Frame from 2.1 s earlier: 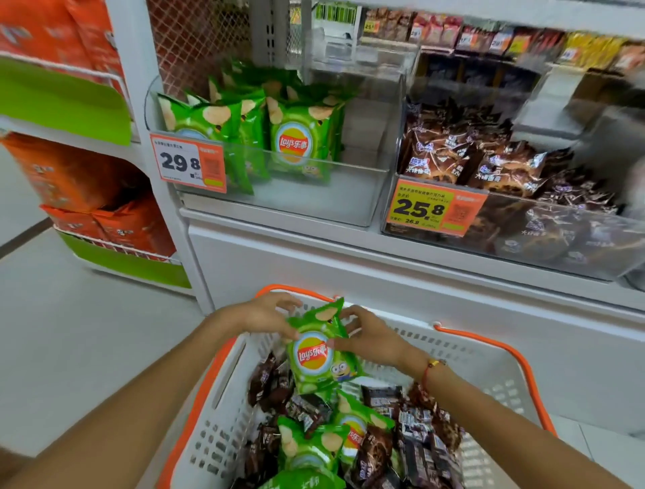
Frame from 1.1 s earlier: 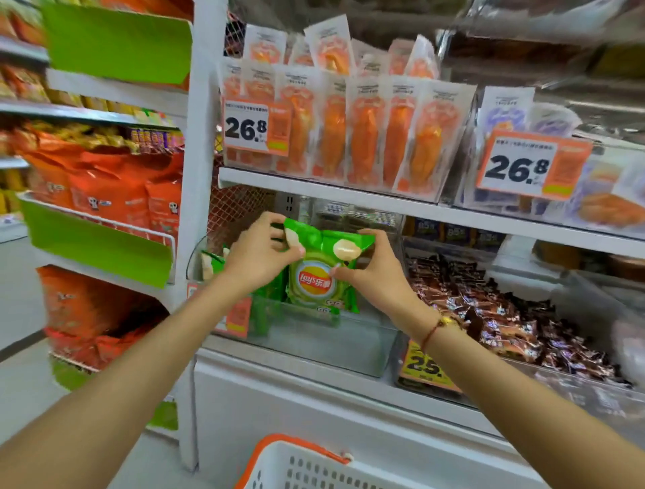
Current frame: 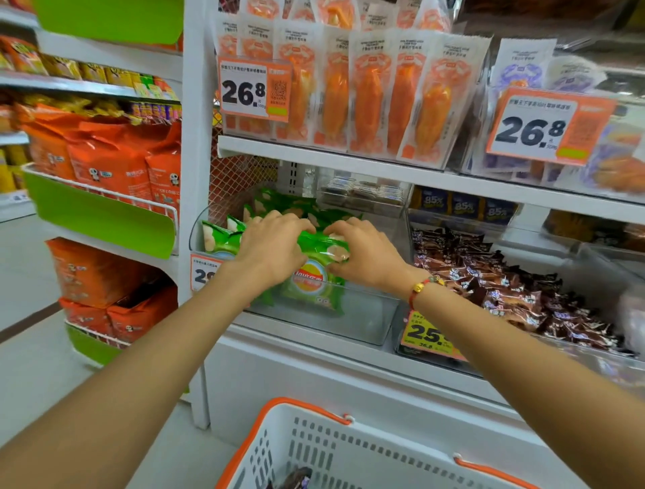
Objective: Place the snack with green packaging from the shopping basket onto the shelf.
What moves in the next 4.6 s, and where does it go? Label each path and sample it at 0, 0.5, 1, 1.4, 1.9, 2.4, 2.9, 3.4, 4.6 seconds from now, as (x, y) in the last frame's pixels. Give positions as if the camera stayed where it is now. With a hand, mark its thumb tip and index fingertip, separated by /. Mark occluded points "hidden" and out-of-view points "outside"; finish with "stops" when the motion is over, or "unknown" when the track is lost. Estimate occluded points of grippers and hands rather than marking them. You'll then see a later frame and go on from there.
green Lay's chip bag: (312, 270) (324, 252) stops
green Lay's chip bag: outside outside outside outside (343, 337) (300, 244) (300, 262) (294, 291) (300, 286)
left hand: (304, 247)/(316, 221) (314, 426)/(319, 419) unknown
right hand: (325, 265)/(325, 227) (356, 447)/(347, 438) outside outside (346, 309)/(358, 313) (320, 226)/(329, 239) (330, 250)/(316, 226) (318, 281)/(320, 272) outside

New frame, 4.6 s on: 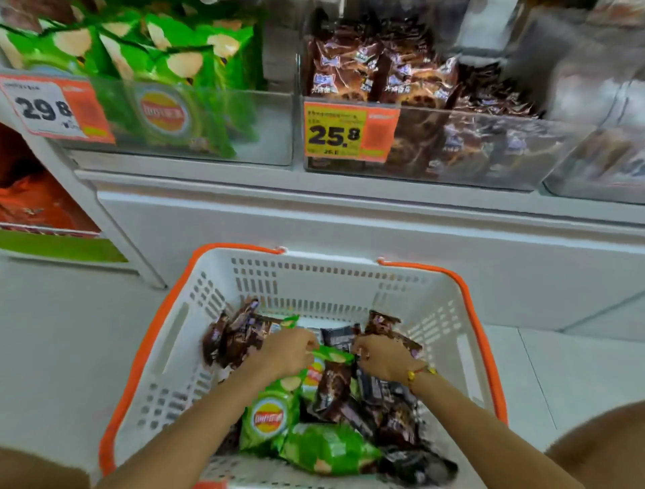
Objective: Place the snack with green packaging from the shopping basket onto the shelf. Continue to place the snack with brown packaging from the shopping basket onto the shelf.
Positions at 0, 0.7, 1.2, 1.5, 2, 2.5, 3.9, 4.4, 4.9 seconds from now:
brown cookie packet: (331, 389) (342, 345) (382, 217) (434, 112) (486, 23) (447, 39) (450, 24) stops
left hand: (314, 352)/(314, 346) (334, 334)/(338, 329) (359, 219)/(360, 206) (418, 117)/(421, 88) (308, 5)/outside (308, 10)/(308, 1) (321, 61)/(325, 40) (337, 340)/(345, 333) (351, 397)/(362, 379)
right hand: (361, 358)/(356, 357) (350, 345)/(357, 338) (400, 218)/(408, 210) (427, 143)/(427, 101) (485, 40)/(496, 28) (438, 44)/(444, 34) (432, 154)/(430, 145) (383, 352)/(379, 347) (378, 395)/(374, 378)

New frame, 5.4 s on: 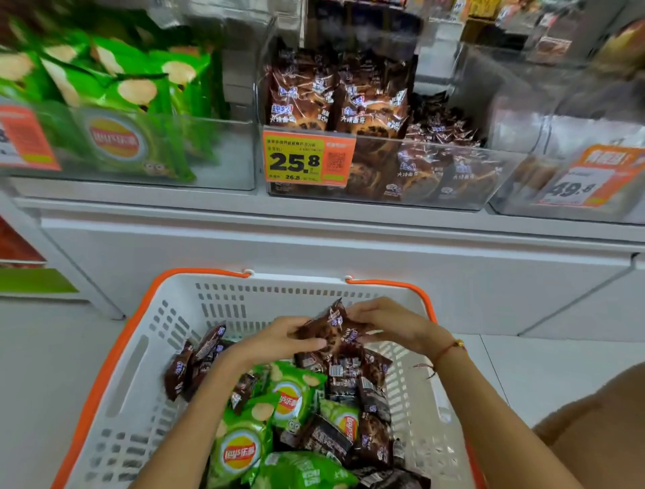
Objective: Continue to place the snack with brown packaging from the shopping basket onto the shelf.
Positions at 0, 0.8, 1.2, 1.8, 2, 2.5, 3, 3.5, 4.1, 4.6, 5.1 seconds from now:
brown cookie packet: (332, 332) (343, 179) (432, 73) (404, 70) (399, 70) (391, 74) (400, 69) stops
brown cookie packet: hidden hidden hidden hidden hidden hidden hidden (342, 380) (342, 380) (339, 357) (351, 280)
left hand: (325, 347)/(329, 332) (335, 192)/(329, 172) (259, 45)/(249, 20) (256, 42)/(256, 38) (256, 40)/(255, 36) (254, 41)/(253, 35) (258, 37)/(256, 32) (312, 228)/(314, 225) (321, 394)/(328, 368) (325, 363)/(324, 334) (342, 282)/(347, 269)
right hand: (347, 316)/(337, 323) (344, 183)/(337, 150) (434, 74)/(425, 84) (397, 73)/(390, 63) (399, 80)/(390, 54) (389, 84)/(384, 63) (419, 85)/(412, 55) (365, 284)/(358, 277) (352, 386)/(348, 353) (339, 358)/(351, 363) (362, 238)/(367, 274)

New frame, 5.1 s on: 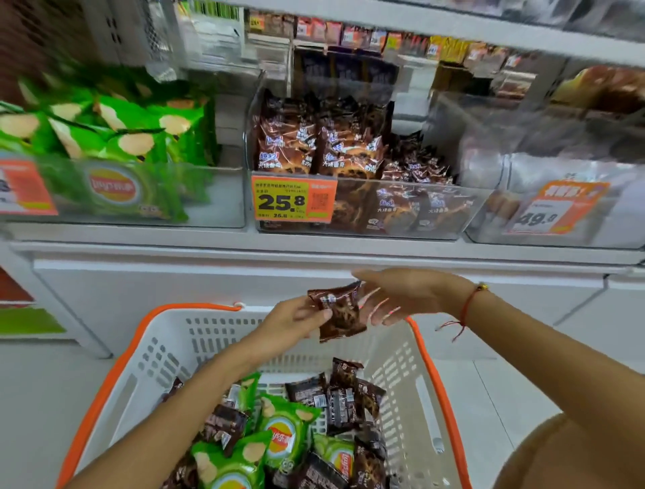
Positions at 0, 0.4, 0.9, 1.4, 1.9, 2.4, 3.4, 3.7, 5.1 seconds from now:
brown cookie packet: (339, 311) (357, 262) (415, 114) (380, 109) (374, 113) (381, 115) (386, 122) stops
brown cookie packet: hidden hidden hidden hidden hidden hidden (371, 427) (362, 427) (355, 239)
left hand: (331, 312)/(336, 300) (343, 263)/(354, 262) (256, 95)/(252, 75) (253, 103)/(252, 95) (252, 102)/(251, 94) (250, 101)/(248, 94) (326, 370)/(329, 359) (346, 438)/(348, 429) (344, 232)/(340, 213)
right hand: (349, 269)/(354, 304) (353, 267)/(353, 265) (419, 121)/(418, 115) (379, 125)/(383, 111) (374, 124)/(370, 106) (393, 132)/(375, 101) (372, 378)/(367, 375) (366, 418)/(370, 426) (350, 249)/(346, 223)

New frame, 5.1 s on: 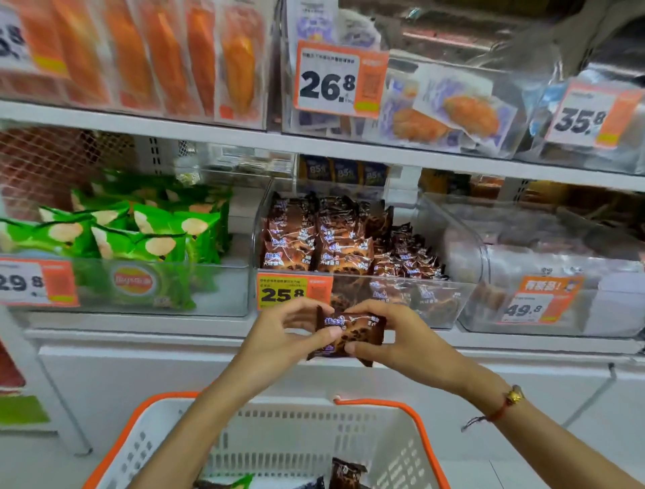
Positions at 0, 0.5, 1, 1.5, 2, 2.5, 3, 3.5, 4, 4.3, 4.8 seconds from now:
brown cookie packet: (348, 335) (409, 217) (374, 219) (372, 221) (375, 224) (375, 224) (375, 224) (375, 224) (375, 224) (375, 224) hidden
brown cookie packet: outside outside outside outside outside outside outside outside (318, 392) (345, 357) (406, 230)
left hand: (339, 327)/(335, 309) (271, 217)/(265, 199) (270, 220)/(264, 207) (268, 219)/(261, 208) (266, 221)/(253, 195) (303, 430)/(307, 425) outside outside (319, 389)/(321, 386) (340, 347)/(346, 343) (277, 215)/(270, 192)
right hand: (344, 343)/(340, 317) (399, 220)/(409, 202) (372, 227)/(367, 206) (368, 231)/(364, 208) (383, 301)/(379, 294) (360, 459)/(354, 456) outside outside (335, 390)/(343, 377) (347, 350)/(343, 310) (417, 237)/(420, 224)

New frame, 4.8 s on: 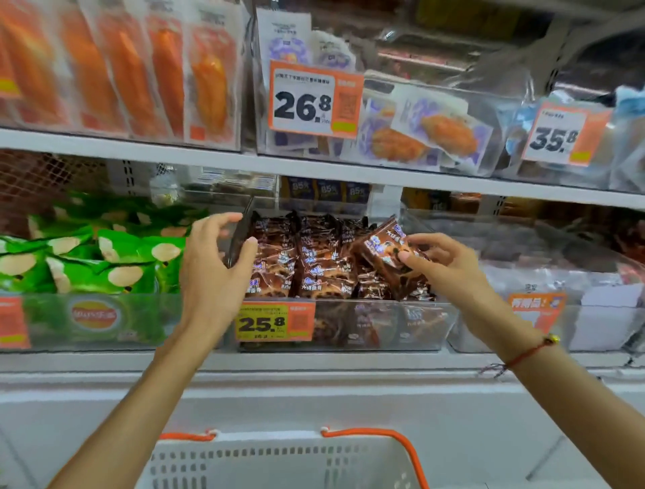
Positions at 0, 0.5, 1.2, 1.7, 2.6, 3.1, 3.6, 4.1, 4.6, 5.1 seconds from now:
brown cookie packet: (389, 252) (359, 237) (357, 241) (356, 243) stops
brown cookie packet: outside outside outside outside outside outside outside (302, 476) (295, 408) (312, 385)
left hand: (253, 239)/(245, 215) (253, 252)/(238, 226) (253, 252)/(238, 226) (254, 251)/(239, 226) outside outside outside outside/(292, 442) (295, 405)/(300, 399) (317, 371)/(307, 332)
right hand: (400, 257)/(403, 244) (360, 245)/(356, 230) (357, 245)/(352, 233) (361, 255)/(351, 235) outside outside outside (316, 448)/(315, 446) (303, 394)/(306, 391) (321, 370)/(320, 314)

